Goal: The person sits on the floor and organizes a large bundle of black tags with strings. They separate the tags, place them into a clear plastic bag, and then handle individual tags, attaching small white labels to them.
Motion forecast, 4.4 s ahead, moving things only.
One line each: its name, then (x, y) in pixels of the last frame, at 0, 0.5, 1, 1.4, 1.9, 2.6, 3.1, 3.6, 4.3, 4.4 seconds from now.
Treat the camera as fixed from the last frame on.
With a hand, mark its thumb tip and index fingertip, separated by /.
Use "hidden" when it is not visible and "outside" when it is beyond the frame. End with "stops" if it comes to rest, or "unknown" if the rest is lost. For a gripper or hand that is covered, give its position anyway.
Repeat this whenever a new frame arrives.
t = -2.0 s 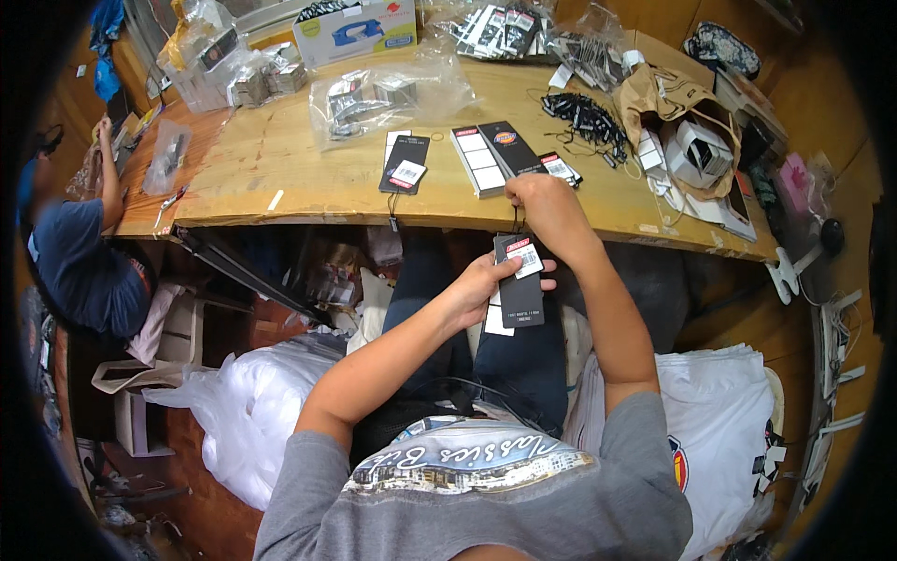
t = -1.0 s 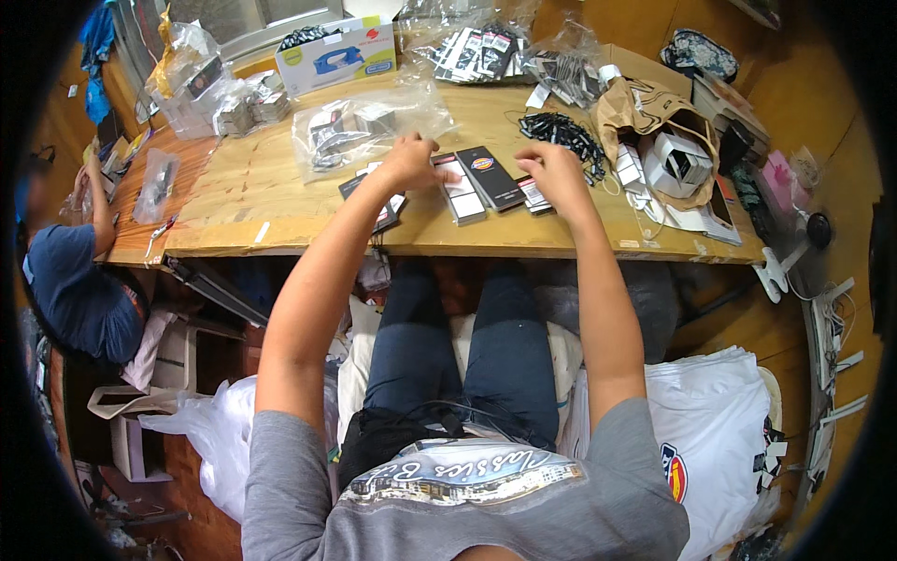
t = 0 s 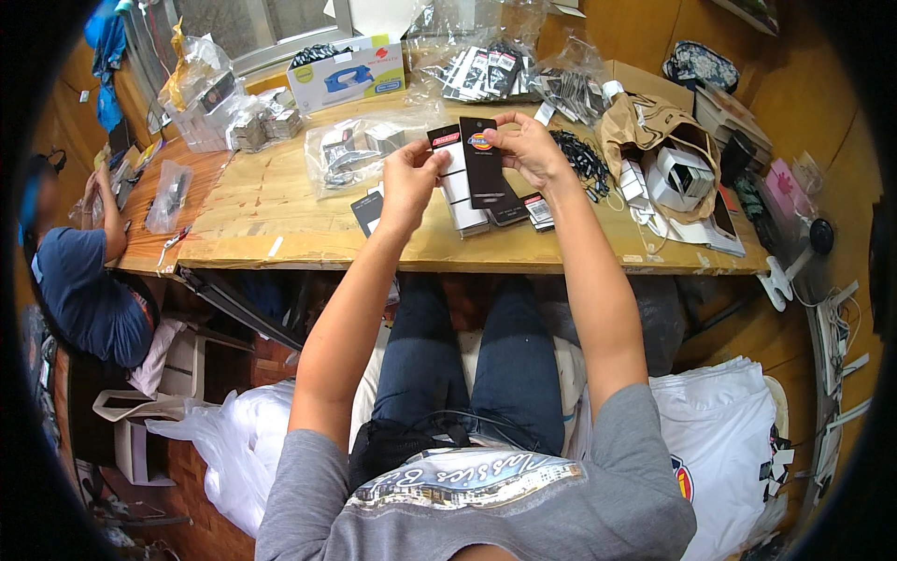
long white tag with red header: (453, 171) (482, 261) (500, 283) (482, 300) (500, 313) (544, 294) (514, 327) (442, 372) (428, 378) (425, 373)
black Dickies logo tag: (484, 163) (480, 206) (501, 238) (484, 250) (508, 271) (566, 248) (534, 279) (479, 321) (460, 335) (456, 329)
small white barcode label: (538, 212) (539, 209) (512, 209) (490, 226) (512, 247) (575, 222) (545, 253) (496, 296) (475, 312) (470, 307)
black string with plastic seal: hidden hidden hidden (586, 187) (578, 187) (582, 173) (562, 205) (541, 237) (507, 285) (513, 285)
left hand: (448, 152)/(445, 143) (468, 185)/(472, 181) (493, 212)/(494, 200) (478, 227)/(481, 219) (503, 249)/(510, 239) (562, 225)/(568, 213) (535, 254)/(542, 246) (480, 291)/(493, 282) (463, 310)/(467, 306) (460, 305)/(463, 303)
right hand: (485, 133)/(492, 123) (538, 209)/(539, 190) (517, 191)/(518, 185) (594, 188)/(596, 185) (582, 186)/(588, 187) (592, 166)/(574, 170) (575, 190)/(555, 198) (521, 300)/(497, 287) (608, 245)/(604, 236) (605, 245)/(602, 237)

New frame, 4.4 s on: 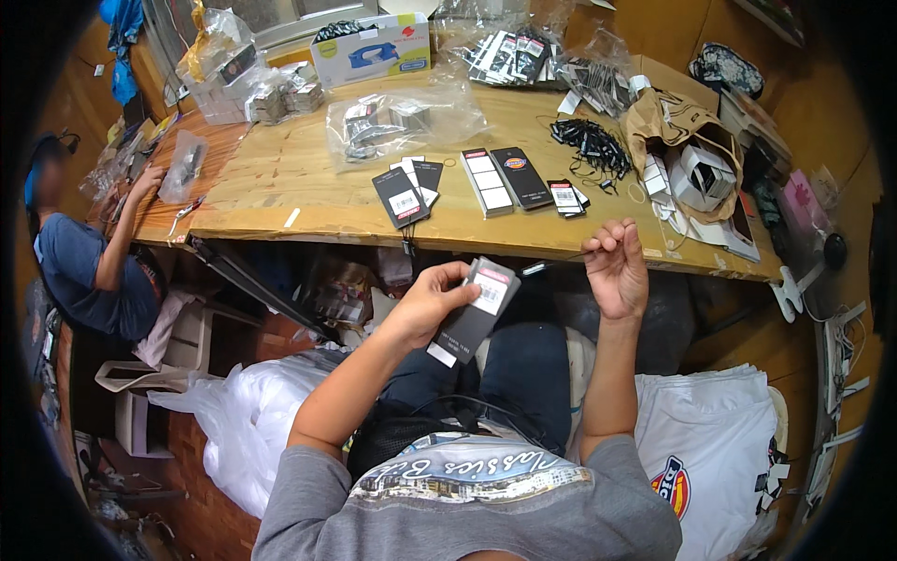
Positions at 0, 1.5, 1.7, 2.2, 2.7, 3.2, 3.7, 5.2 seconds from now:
long white tag with red header: (442, 353) hidden hidden hidden (471, 292) (469, 302) (467, 312) (486, 339)
black Dickies logo tag: (474, 311) (492, 268) (483, 265) (514, 273) (505, 287) (515, 287) (492, 303) (511, 312)
small white barcode label: (489, 289) (503, 276) (503, 269) (516, 267) (515, 269) (514, 276) hidden hidden
black string with plastic seal: (534, 269) (512, 309) (508, 304) (521, 302) (535, 299) (532, 304) (522, 305) (516, 284)
left hand: (479, 287)/(482, 285) (482, 277)/(492, 252) (470, 265)/(479, 251) (474, 287)/(501, 258) (471, 270)/(476, 251) (489, 292)/(496, 284) (483, 283)/(487, 278) (501, 286)/(493, 271)
right hand: (628, 236)/(626, 227) (515, 268)/(514, 269) (516, 273)/(518, 269) (516, 281)/(519, 280) (510, 284)/(520, 284) (509, 290)/(522, 292) (498, 297)/(506, 294) (531, 276)/(524, 272)

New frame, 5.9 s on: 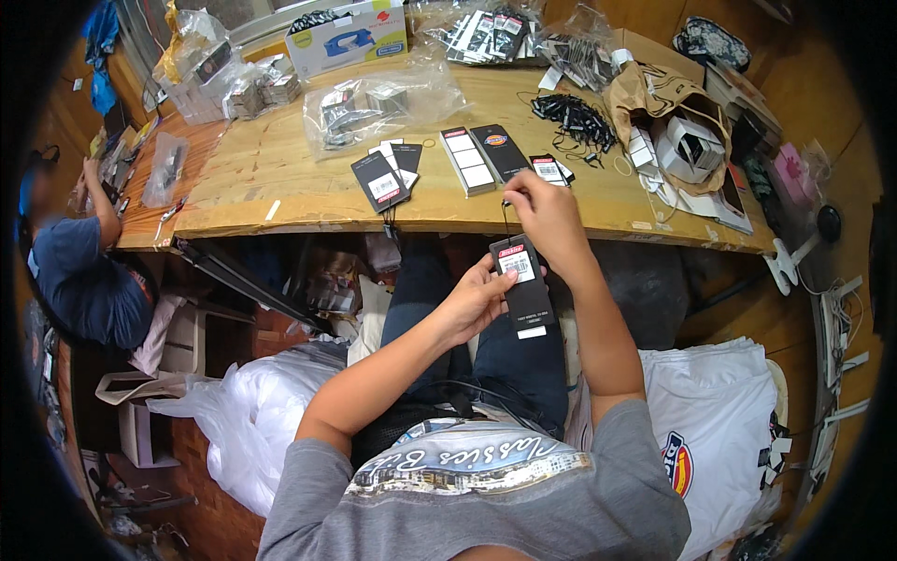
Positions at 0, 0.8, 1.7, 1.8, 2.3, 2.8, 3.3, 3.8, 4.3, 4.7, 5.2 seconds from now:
black Dickies logo tag: (523, 283) (391, 177) (388, 151) stops
small white barcode label: (514, 264) (391, 176) hidden hidden hidden (398, 169) stops
black string with plastic seal: (507, 222) (448, 200) (433, 208) stops
long white tag with red header: (467, 158) (467, 158) (466, 144) (462, 130) (445, 133) (467, 123) (487, 190) (504, 261) (523, 278) (545, 272) (513, 234)
black Dickies logo tag: (502, 151) (502, 151) (501, 148) (502, 149) (502, 129) (486, 171) (505, 187) (505, 214) (535, 230) (557, 218) (520, 286)
small white barcode label: (548, 170) (548, 170) (548, 170) (548, 170) (548, 170) (547, 173) (531, 153) (504, 192) (539, 211) (560, 197) (525, 269)
black string with plastic seal: hidden hidden hidden hidden hidden hidden hidden (587, 155) (599, 136) (562, 147) (544, 214)
left hand: (510, 263)/(523, 254) (366, 171)/(398, 163) (454, 134)/(441, 104) (450, 116)/(435, 92) (436, 111)/(438, 109) (469, 140)/(473, 138) (492, 156)/(497, 155) (492, 181)/(498, 178) (531, 196)/(538, 189) (550, 184)/(557, 182) (519, 255)/(525, 254)
right hand: (512, 195)/(514, 192) (476, 208)/(475, 203) (500, 154)/(492, 115) (501, 158)/(493, 121) (499, 105)/(503, 86) (550, 171)/(551, 152) (541, 141)/(545, 135) (598, 154)/(594, 149) (611, 110)/(602, 114) (573, 145)/(556, 147) (593, 143)/(579, 141)

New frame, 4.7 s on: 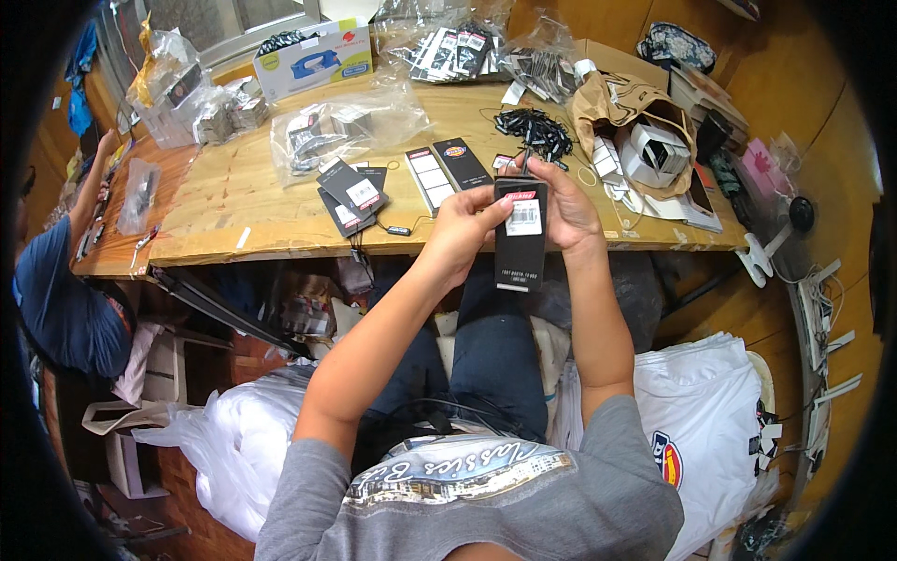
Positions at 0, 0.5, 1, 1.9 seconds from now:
long white tag with red header: (512, 288) (477, 252) (419, 242) hidden
black Dickies logo tag: (520, 234) (486, 303) (447, 281) (438, 264)
small white barcode label: (523, 213) (491, 286) (451, 262) (456, 270)
black string with plastic seal: (524, 163) (509, 229) (480, 255) (473, 265)
left hand: (513, 201)/(520, 198) (485, 272)/(492, 270) (441, 254)/(440, 240) (432, 275)/(440, 238)
right hand: (535, 160)/(518, 163) (555, 157)/(541, 155) (488, 249)/(487, 247) (470, 263)/(475, 266)

